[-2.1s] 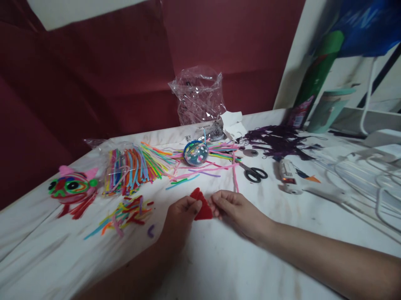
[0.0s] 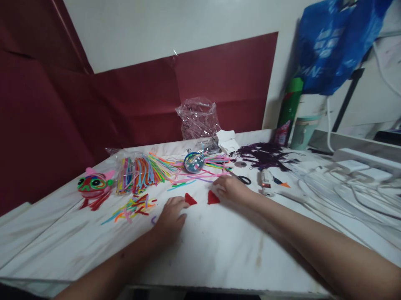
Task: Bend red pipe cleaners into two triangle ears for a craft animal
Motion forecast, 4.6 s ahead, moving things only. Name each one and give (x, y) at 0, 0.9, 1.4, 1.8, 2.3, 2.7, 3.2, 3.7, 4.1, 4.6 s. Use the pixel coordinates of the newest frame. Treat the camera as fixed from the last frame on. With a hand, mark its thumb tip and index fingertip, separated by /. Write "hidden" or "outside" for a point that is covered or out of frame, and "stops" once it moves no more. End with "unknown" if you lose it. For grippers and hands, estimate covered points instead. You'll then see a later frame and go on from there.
left hand: (184, 215)/(191, 209) (172, 230)/(174, 226) (192, 207)/(195, 200) (175, 189)/(177, 187) (183, 202)/(188, 202) (185, 205)/(190, 202) (184, 202)/(188, 203) (184, 203)/(188, 203) (186, 205)/(190, 205) (187, 211)/(193, 208)
right hand: (221, 190)/(215, 188) (230, 209)/(229, 213) (219, 200)/(214, 200) (222, 191)/(218, 193) (219, 198)/(211, 197) (222, 192)/(215, 193) (223, 190)/(217, 192) (222, 191)/(216, 192) (220, 195)/(214, 194) (218, 200)/(211, 197)

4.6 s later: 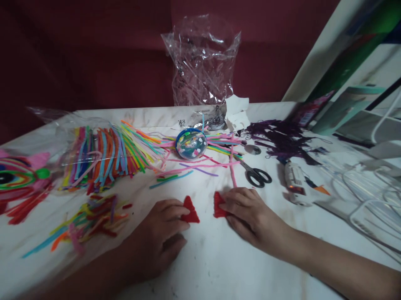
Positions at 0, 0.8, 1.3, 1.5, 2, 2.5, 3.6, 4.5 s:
black-handled scissors: (253, 174) (253, 174) (253, 174) (253, 174) (253, 174) (249, 176) (260, 165) hidden
left hand: (181, 237)/(192, 233) (175, 223)/(183, 222) (176, 222)/(185, 220) (173, 221)/(182, 218) (175, 223)/(182, 220) stops
right hand: (232, 216)/(219, 210) (240, 202)/(236, 204) (238, 206)/(233, 203) (244, 194)/(247, 200) (233, 204)/(235, 213) (249, 180)/(244, 178) (259, 161)/(255, 154) (219, 153)/(214, 146)

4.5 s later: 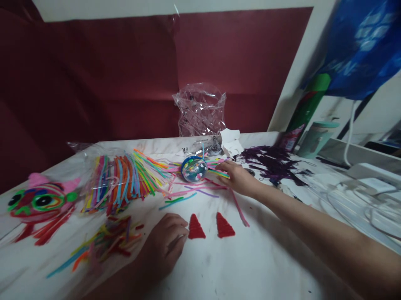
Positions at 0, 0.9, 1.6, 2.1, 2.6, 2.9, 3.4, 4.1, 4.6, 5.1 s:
red pipe cleaner triangle: (195, 228) (195, 228) (195, 228) (195, 224) (195, 212) stops
clear dome container with blue rim: (194, 169) (195, 168) (162, 203) (163, 202) (170, 208) (195, 234) (204, 242) (203, 243) (204, 244) (203, 247)
left hand: (183, 237)/(190, 238) (180, 238)/(190, 231) (158, 216)/(149, 189) (165, 213)/(150, 190) (166, 218)/(161, 192) (193, 278)/(184, 207) (200, 275)/(194, 214) (195, 275)/(192, 217) (193, 271)/(193, 219) (193, 280)/(191, 221)
right hand: (219, 176)/(215, 171) (196, 176)/(196, 152) (210, 202)/(203, 186) (208, 267)/(193, 227) (226, 191)/(220, 187) (222, 289)/(211, 203) (221, 284)/(209, 210) (219, 287)/(208, 213) (224, 294)/(207, 215) (222, 299)/(208, 218)

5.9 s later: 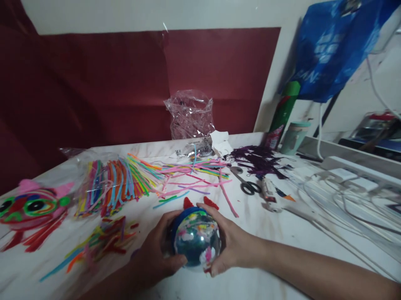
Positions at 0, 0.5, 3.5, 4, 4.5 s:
clear dome container with blue rim: (196, 238) (227, 173) hidden (234, 152) (234, 152)
left hand: (184, 261)/(183, 215) (175, 226)/(177, 219) (165, 230)/(156, 246) (169, 235)/(153, 250) (168, 232)/(157, 247)
right hand: (220, 290)/(199, 208) (230, 181)/(233, 161) unknown

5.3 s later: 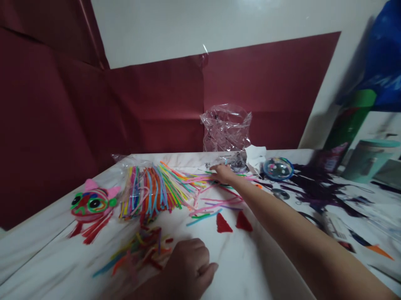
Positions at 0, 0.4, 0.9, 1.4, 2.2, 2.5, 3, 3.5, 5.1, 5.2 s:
bunch of pink and multicolored pipe cleaners: (216, 182) (216, 182) (216, 182) (216, 182) (216, 182) (216, 182) (216, 182) (216, 182) (235, 164) (235, 164)
left hand: (209, 262)/(199, 271) (211, 265)/(198, 274) (216, 270)/(200, 280) (216, 273)/(200, 281) (212, 264)/(201, 275) (211, 262)/(200, 274) (210, 258)/(201, 271) (211, 256)/(201, 270) unknown
right hand: (212, 172)/(211, 168) (219, 164)/(221, 168) (235, 272)/(248, 290) (236, 271)/(250, 289) (235, 271)/(246, 282) (234, 278)/(242, 287) (237, 282)/(241, 288) (238, 283)/(239, 288) outside (230, 299)/outside

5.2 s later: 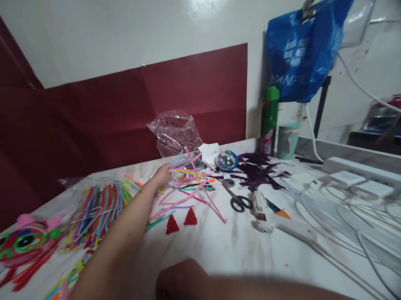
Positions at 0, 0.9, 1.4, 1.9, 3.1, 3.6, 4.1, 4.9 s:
bunch of pink and multicolored pipe cleaners: (182, 168) (138, 142) (186, 182) hidden (175, 179) stops
black pipe cleaner: hidden hidden hidden hidden hidden (180, 145) (146, 213) (185, 214)
left hand: (175, 169)/(175, 165) (145, 153)/(148, 146) (179, 190)/(175, 190) unknown
right hand: outside (166, 287)/(159, 288) (168, 281)/(162, 286) (166, 288)/(159, 289) outside unknown

